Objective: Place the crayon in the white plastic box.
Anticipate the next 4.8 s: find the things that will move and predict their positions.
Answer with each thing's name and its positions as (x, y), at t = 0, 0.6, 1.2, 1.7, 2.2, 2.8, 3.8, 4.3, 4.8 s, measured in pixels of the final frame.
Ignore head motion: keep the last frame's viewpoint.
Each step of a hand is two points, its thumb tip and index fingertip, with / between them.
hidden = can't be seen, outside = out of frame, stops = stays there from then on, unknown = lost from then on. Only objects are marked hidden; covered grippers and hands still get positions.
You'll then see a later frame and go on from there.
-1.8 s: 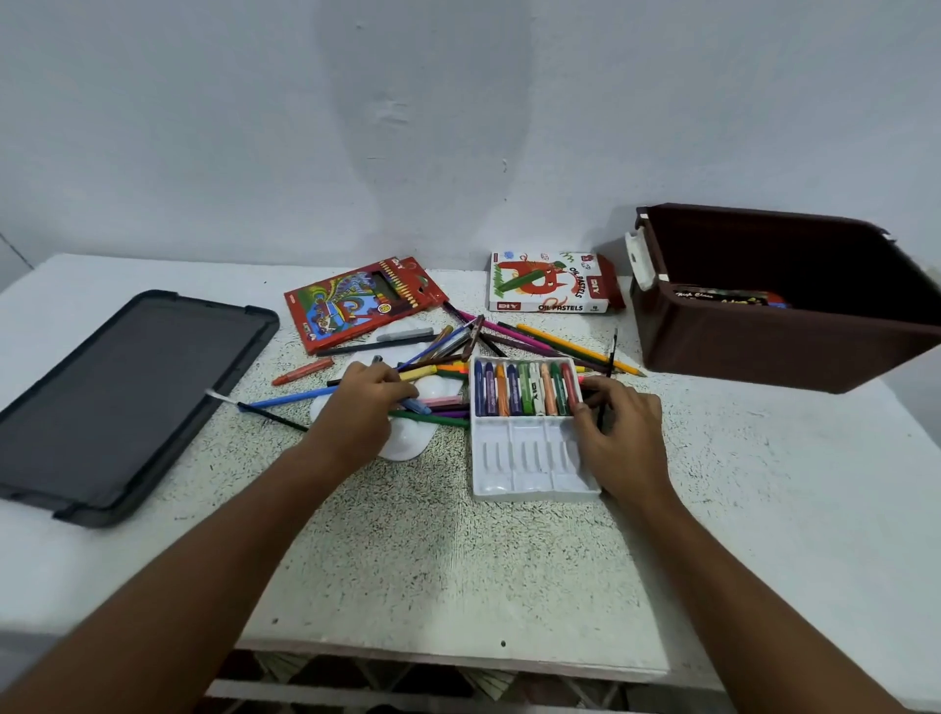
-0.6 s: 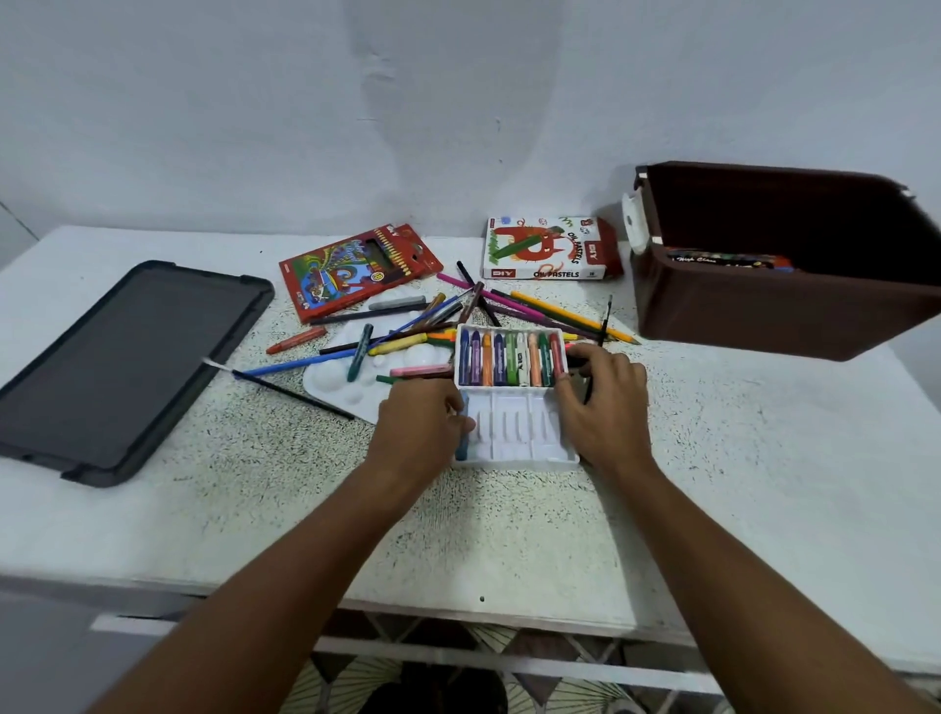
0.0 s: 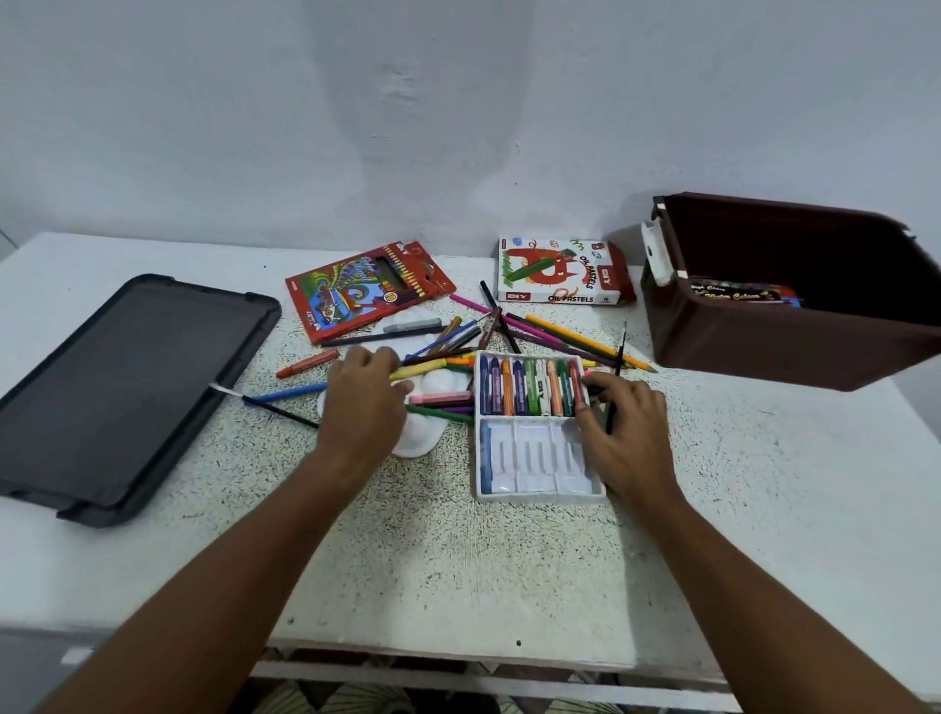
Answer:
dark green crayon: (397, 371) (394, 357) (490, 444) (484, 457) stops
pink crayon: (440, 397) (440, 397) (440, 397) (440, 397) (440, 397) (449, 396) (502, 466) (498, 465) (492, 459)
left hand: (407, 380)/(396, 367) (394, 369)/(395, 355) (499, 445)/(508, 448) (494, 457)/(503, 456) (485, 450)/(501, 452) (434, 385)/(447, 382) (502, 460)/(516, 455) (513, 477)/(514, 472) (418, 374)/(421, 369)

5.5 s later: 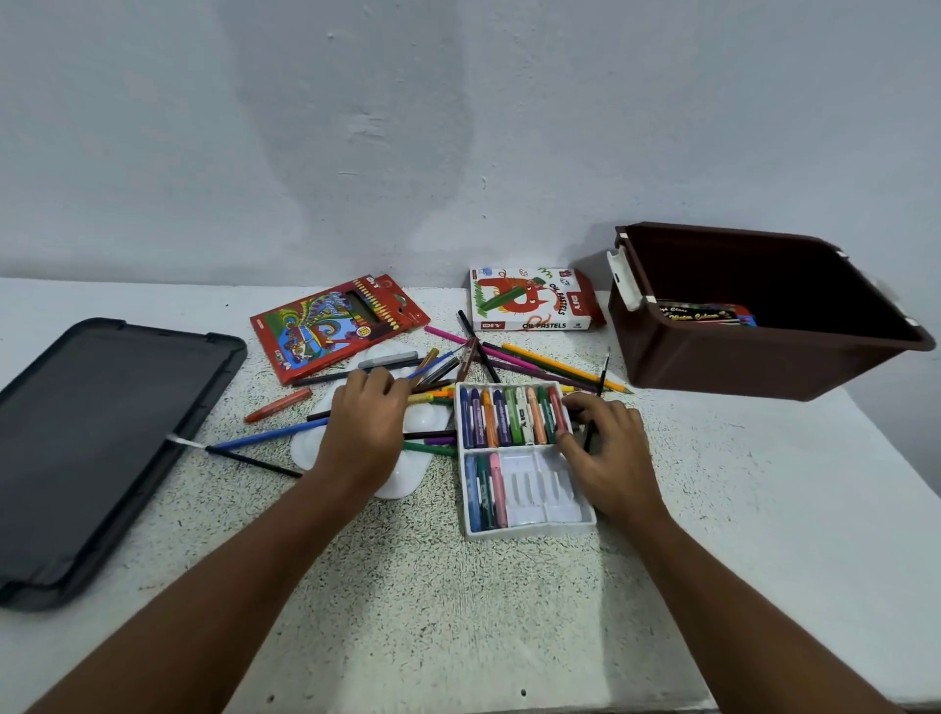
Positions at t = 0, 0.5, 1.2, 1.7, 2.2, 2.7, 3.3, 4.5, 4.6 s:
yellow crayon: (415, 397) (518, 500) (520, 516) (517, 495) stops
red-orange crayon: (278, 405) (278, 405) (278, 405) (278, 405) (286, 401) (469, 447) (532, 501) (533, 501) (532, 488)
left hand: (389, 407)/(398, 401) (498, 493)/(516, 482) (514, 508)/(508, 500) (461, 438)/(460, 426) (260, 427)/(270, 410) (449, 428)/(473, 434) (510, 516)/(538, 491) (536, 489)/(531, 486) (503, 438)/(505, 432)

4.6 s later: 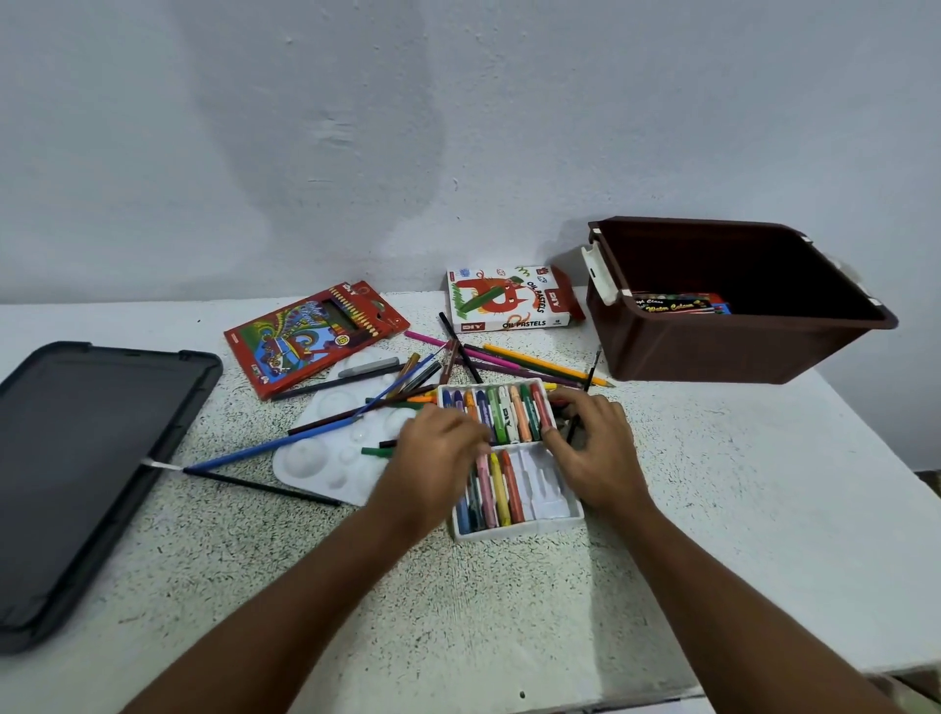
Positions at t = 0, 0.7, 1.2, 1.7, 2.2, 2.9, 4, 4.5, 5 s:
black crayon: hidden hidden (489, 430) (525, 498) (528, 501) (523, 485) stops
ochre crayon: (403, 372) (403, 372) (403, 372) (403, 372) (403, 372) (403, 372) (409, 364) (418, 367) (482, 411)
left hand: (488, 439)/(490, 434) (423, 375)/(418, 364) (466, 419)/(485, 409) (512, 497)/(531, 487) (525, 499)/(532, 490) (465, 411)/(462, 405) (409, 369)/(401, 363) (426, 373)/(417, 368) (478, 413)/(483, 404)
right hand: (547, 428)/(546, 395) (545, 428)/(545, 397) (561, 424)/(552, 395) (569, 426)/(555, 395) (565, 428)/(551, 397) (559, 424)/(550, 397) (532, 435)/(547, 385) (533, 434)/(545, 387) (571, 421)/(564, 390)

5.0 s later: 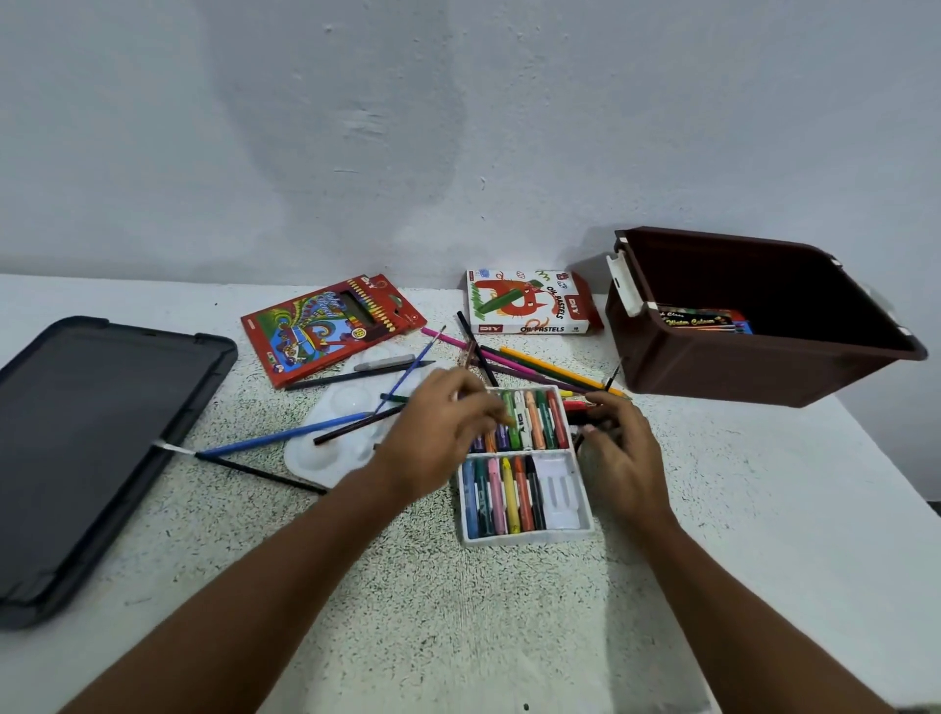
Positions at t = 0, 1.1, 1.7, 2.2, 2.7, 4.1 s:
ochre crayon: (498, 415) (554, 494) stops
gray crayon: (384, 362) (384, 362) (384, 362) (391, 360) (388, 362) (559, 494)
left hand: (496, 417)/(500, 409) (561, 521)/(560, 494) (558, 508)/(554, 503) (377, 377)/(380, 355) (368, 359)/(376, 346) (566, 477)/(562, 462)
right hand: (587, 431)/(581, 399) (586, 420)/(583, 407) (569, 424)/(572, 411) (563, 427)/(569, 404) (563, 427)/(573, 401) (597, 425)/(587, 407)

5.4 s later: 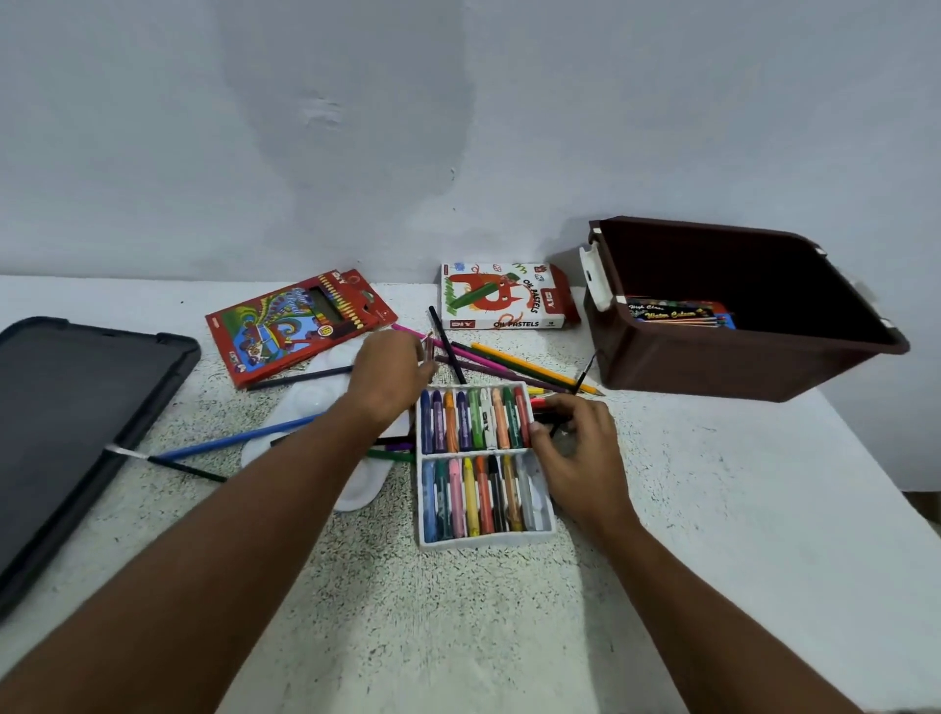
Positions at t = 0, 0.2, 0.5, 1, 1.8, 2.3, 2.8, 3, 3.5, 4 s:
white plastic crayon tray: (482, 462) (482, 462) (482, 462) (482, 462) (482, 462) (482, 462) (482, 466) (480, 463) (482, 398) (464, 336)
brown crayon: (428, 353) (430, 351) (434, 348) (519, 443) (539, 499) (541, 499) (586, 414) stops
left hand: (437, 358)/(421, 366) (444, 363)/(423, 376) (440, 362)/(421, 375) (504, 440)/(502, 422) (528, 486)/(547, 469) (554, 507)/(543, 487) (438, 419)/(428, 398) (438, 417)/(431, 395) (436, 364)/(439, 345) (367, 323)/(345, 282)
right hand: (534, 426)/(542, 400) (534, 427)/(541, 401) (531, 428)/(540, 403) (585, 414)/(576, 400) (578, 417)/(572, 404) (576, 417)/(570, 405) (516, 416)/(530, 435) (501, 408)/(513, 415) (499, 345)/(506, 348) (491, 286)/(513, 291)

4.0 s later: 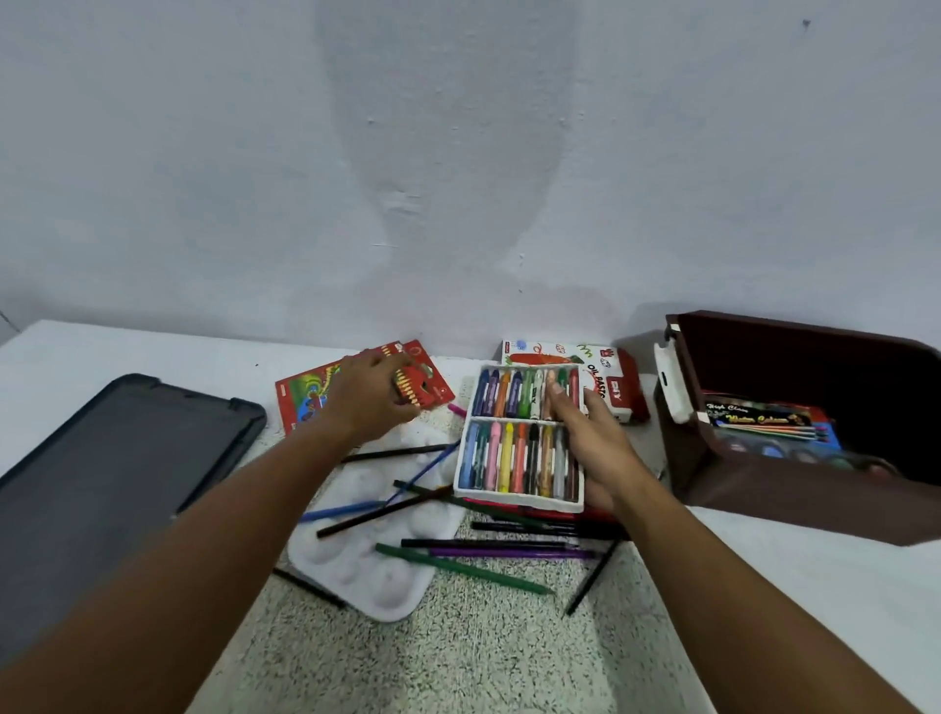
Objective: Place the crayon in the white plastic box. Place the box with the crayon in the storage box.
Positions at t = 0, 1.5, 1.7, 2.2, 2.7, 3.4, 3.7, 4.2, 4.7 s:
white plastic crayon tray: (522, 433) (604, 488) (600, 489) (585, 474) (612, 486) (615, 515) (606, 498) (606, 504) (589, 461)
oil pastels cardboard box: (573, 368) (568, 369) (522, 350) (415, 478) (405, 500) (413, 495) (410, 502) (399, 512) (407, 500)
left hand: (425, 406)/(407, 361) (554, 406)/(579, 329) (510, 392)/(531, 302) (396, 546)/(431, 424) (490, 525)/(481, 432) (482, 521)/(475, 409) (480, 530)/(466, 427) (466, 544)/(475, 458) (469, 536)/(476, 405)
right hand: (555, 384)/(577, 382) (655, 453)/(600, 463) (647, 452)/(593, 460) (638, 433)/(588, 441) (671, 439)/(616, 448) (666, 467)/(611, 476) (667, 459)/(601, 464) (667, 461)/(598, 468) (653, 413)/(619, 427)

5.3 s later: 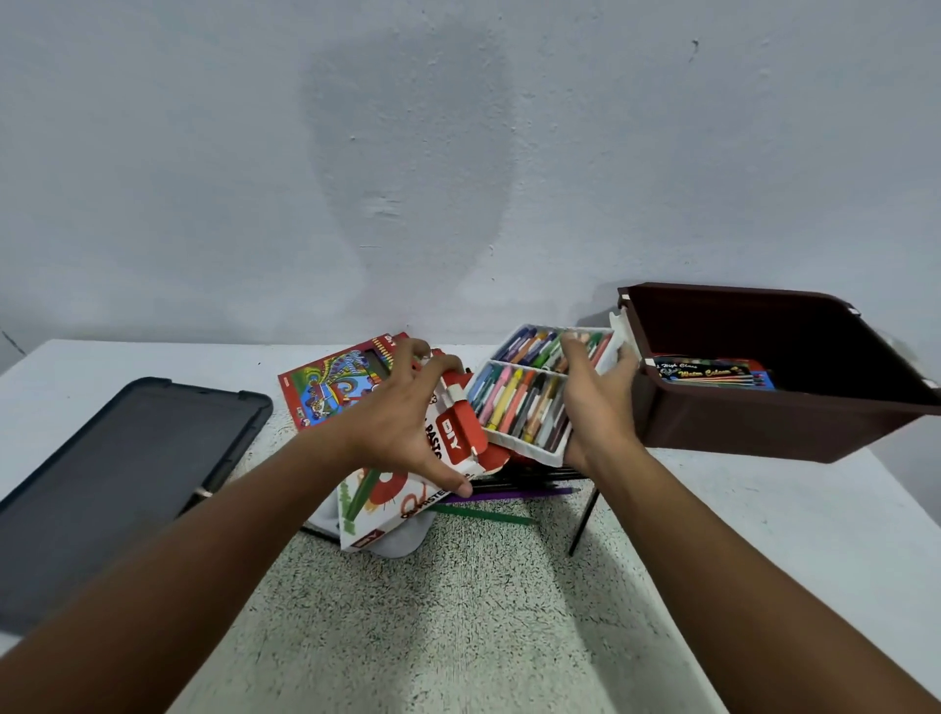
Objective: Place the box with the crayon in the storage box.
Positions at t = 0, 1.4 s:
white plastic crayon tray: (537, 387) (521, 331)
oil pastels cardboard box: (415, 465) (446, 440)
left hand: (469, 488)/(462, 362) (514, 449)/(452, 338)
right hand: (561, 332)/(609, 336) (562, 287)/(622, 293)

